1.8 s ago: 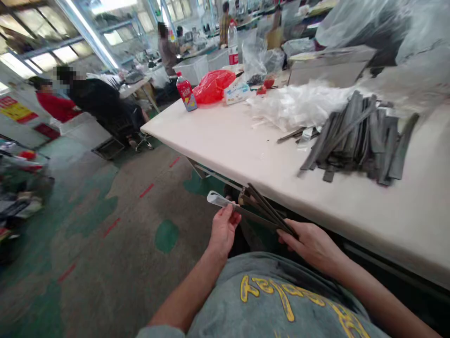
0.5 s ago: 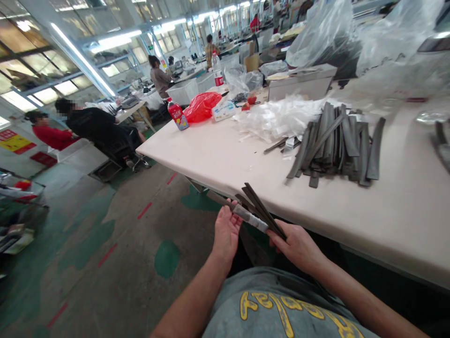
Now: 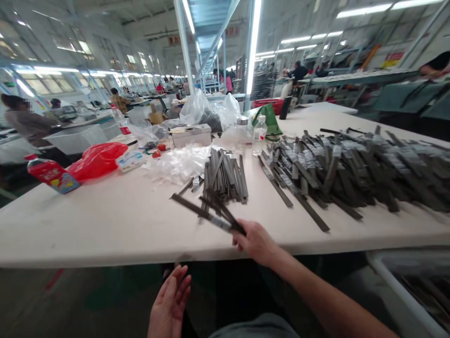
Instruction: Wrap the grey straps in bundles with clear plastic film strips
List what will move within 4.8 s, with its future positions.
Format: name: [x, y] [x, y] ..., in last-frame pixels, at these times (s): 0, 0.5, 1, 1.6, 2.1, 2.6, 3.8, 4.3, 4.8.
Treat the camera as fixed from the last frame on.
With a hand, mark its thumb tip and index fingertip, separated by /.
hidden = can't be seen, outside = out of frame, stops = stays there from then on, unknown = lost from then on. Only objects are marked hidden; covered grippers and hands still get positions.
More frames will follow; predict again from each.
bundle of grey straps: [222, 217] [295, 189] [276, 207] [234, 216] [221, 217] [223, 255] [188, 297] [176, 286] [176, 286]
clear plastic film strip: hidden hidden [194, 183] [215, 204] [219, 248] [102, 281] [139, 270] [122, 279] [165, 290]
left hand: [172, 278]/[176, 270] [165, 248]/[167, 243] [198, 196]/[198, 196] [218, 233]/[220, 230] [227, 258]/[230, 259] [73, 293]/[85, 288] [157, 289]/[161, 283] [161, 293]/[173, 283] [138, 284]/[151, 273]
right hand: [231, 232]/[231, 238] [281, 177]/[282, 189] [267, 207]/[265, 213] [222, 216]/[222, 215] [220, 235]/[215, 224] [218, 273]/[217, 276] [199, 299]/[197, 296] [183, 306]/[197, 318] [179, 302]/[195, 313]

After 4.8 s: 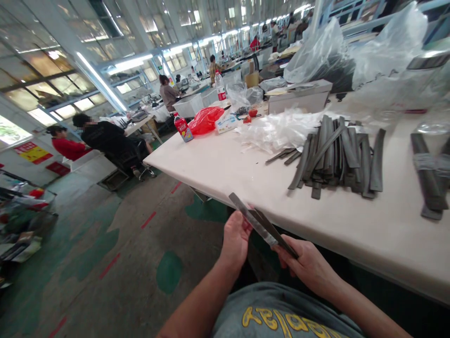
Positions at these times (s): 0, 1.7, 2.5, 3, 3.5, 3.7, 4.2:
bundle of grey straps: [270, 232] outside outside [359, 217] [354, 212] [342, 213] [307, 238]
clear plastic film strip: hidden hidden [287, 165] [320, 212] [322, 202] [321, 205] [193, 188]
left hand: [244, 213]/[250, 212] [302, 156]/[306, 152] [295, 166]/[295, 168] [324, 218]/[335, 221] [321, 229]/[322, 228] [334, 233]/[333, 235] [181, 195]/[182, 200]
right hand: [271, 245]/[282, 261] outside [441, 221]/[421, 227] [341, 206]/[320, 207] [332, 221]/[324, 211] [329, 224]/[319, 213] [305, 246]/[298, 257]

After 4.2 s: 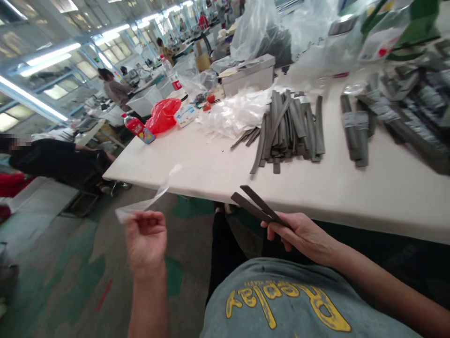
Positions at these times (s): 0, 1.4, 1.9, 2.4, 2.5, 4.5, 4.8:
bundle of grey straps: [271, 215] [229, 222] [229, 222] [229, 223] [234, 219] hidden hidden
clear plastic film strip: [149, 200] [199, 216] [208, 215] [224, 224] [229, 219] hidden hidden
clear plastic film strip: hidden hidden hidden hidden hidden [229, 125] [250, 130]
left hand: [134, 213]/[139, 216] [220, 229]/[225, 226] [203, 218]/[208, 213] [201, 213]/[203, 207] [208, 211]/[211, 207] [235, 138]/[236, 140] [255, 140]/[259, 139]
right hand: [268, 224]/[266, 234] [235, 235]/[247, 248] [235, 233]/[246, 244] [241, 232]/[251, 243] [242, 230]/[250, 241] unknown

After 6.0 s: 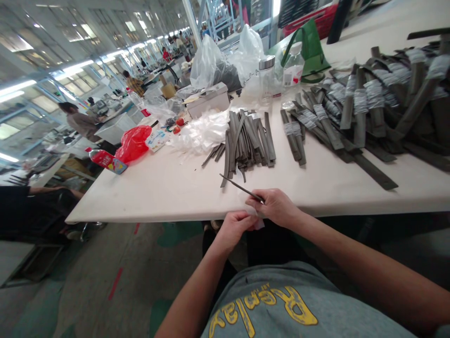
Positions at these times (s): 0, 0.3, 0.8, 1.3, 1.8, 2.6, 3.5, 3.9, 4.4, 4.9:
bundle of grey straps: [250, 193] [269, 199] [269, 217] [269, 219] [258, 211] [244, 207] [257, 188] hidden hidden hidden
clear plastic film strip: [253, 216] [231, 190] [227, 177] [229, 178] [236, 184] [252, 214] [259, 190] hidden hidden hidden
left hand: [256, 216]/[260, 223] [241, 199]/[239, 205] [241, 186]/[242, 191] [248, 194]/[247, 198] [252, 200]/[252, 203] [228, 187]/[232, 187] [239, 203]/[242, 200] [229, 219]/[232, 217] [194, 202]/[193, 194] [193, 190]/[186, 183]
right hand: [249, 199]/[252, 205] [268, 208]/[265, 220] [272, 227]/[273, 243] [268, 226]/[272, 249] [268, 224]/[266, 236] [253, 217]/[254, 229] [267, 197]/[266, 208] [356, 88]/[355, 73] [252, 172]/[249, 159] [256, 168]/[254, 159]

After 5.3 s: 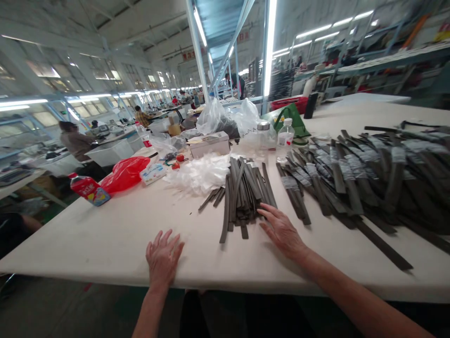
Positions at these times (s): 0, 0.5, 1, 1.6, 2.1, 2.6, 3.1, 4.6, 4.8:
bundle of grey straps: [268, 188] [268, 188] [283, 190] [285, 201] [283, 203] [296, 211] [286, 224] [312, 292] [308, 294]
clear plastic film strip: hidden hidden hidden hidden [202, 177] [254, 204] [267, 218] [254, 232] [249, 228]
left hand: [179, 242]/[178, 236] [172, 244]/[170, 235] [172, 242]/[169, 234] [194, 192]/[193, 191] [205, 179]/[206, 180] [238, 188]/[240, 188] [262, 212]/[267, 214] [258, 228]/[255, 235] [255, 225]/[255, 231]
right hand: [261, 222]/[256, 212] [261, 182]/[263, 179] [269, 178]/[268, 181] [277, 185]/[269, 191] [271, 187]/[265, 193] [288, 192]/[276, 202] [274, 229]/[272, 228] [335, 323]/[334, 332] [326, 324]/[321, 325]

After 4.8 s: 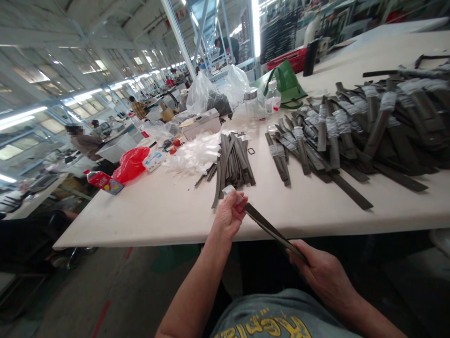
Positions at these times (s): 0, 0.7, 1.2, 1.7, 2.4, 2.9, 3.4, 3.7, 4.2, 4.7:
bundle of grey straps: [278, 235] [265, 217] [256, 212] [246, 211] [243, 213] [265, 203] [289, 192] [291, 190] [285, 191] [258, 176]
clear plastic film strip: [231, 192] [240, 193] [234, 192] [237, 204] [244, 216] hidden hidden hidden hidden hidden
clear plastic film strip: hidden hidden hidden hidden hidden hidden hidden [199, 168] [210, 168] [243, 185]
left hand: [235, 189]/[236, 194] [256, 205]/[258, 208] [253, 210]/[257, 209] [228, 197]/[231, 193] [231, 203]/[231, 201] [229, 215]/[233, 210] [198, 191]/[200, 188] [206, 170]/[204, 169] [210, 164]/[210, 166] [243, 200]/[239, 194]
right hand: [290, 253]/[288, 255] [272, 234]/[277, 247] [267, 230]/[269, 241] [257, 229]/[260, 240] [256, 228]/[258, 238] unknown

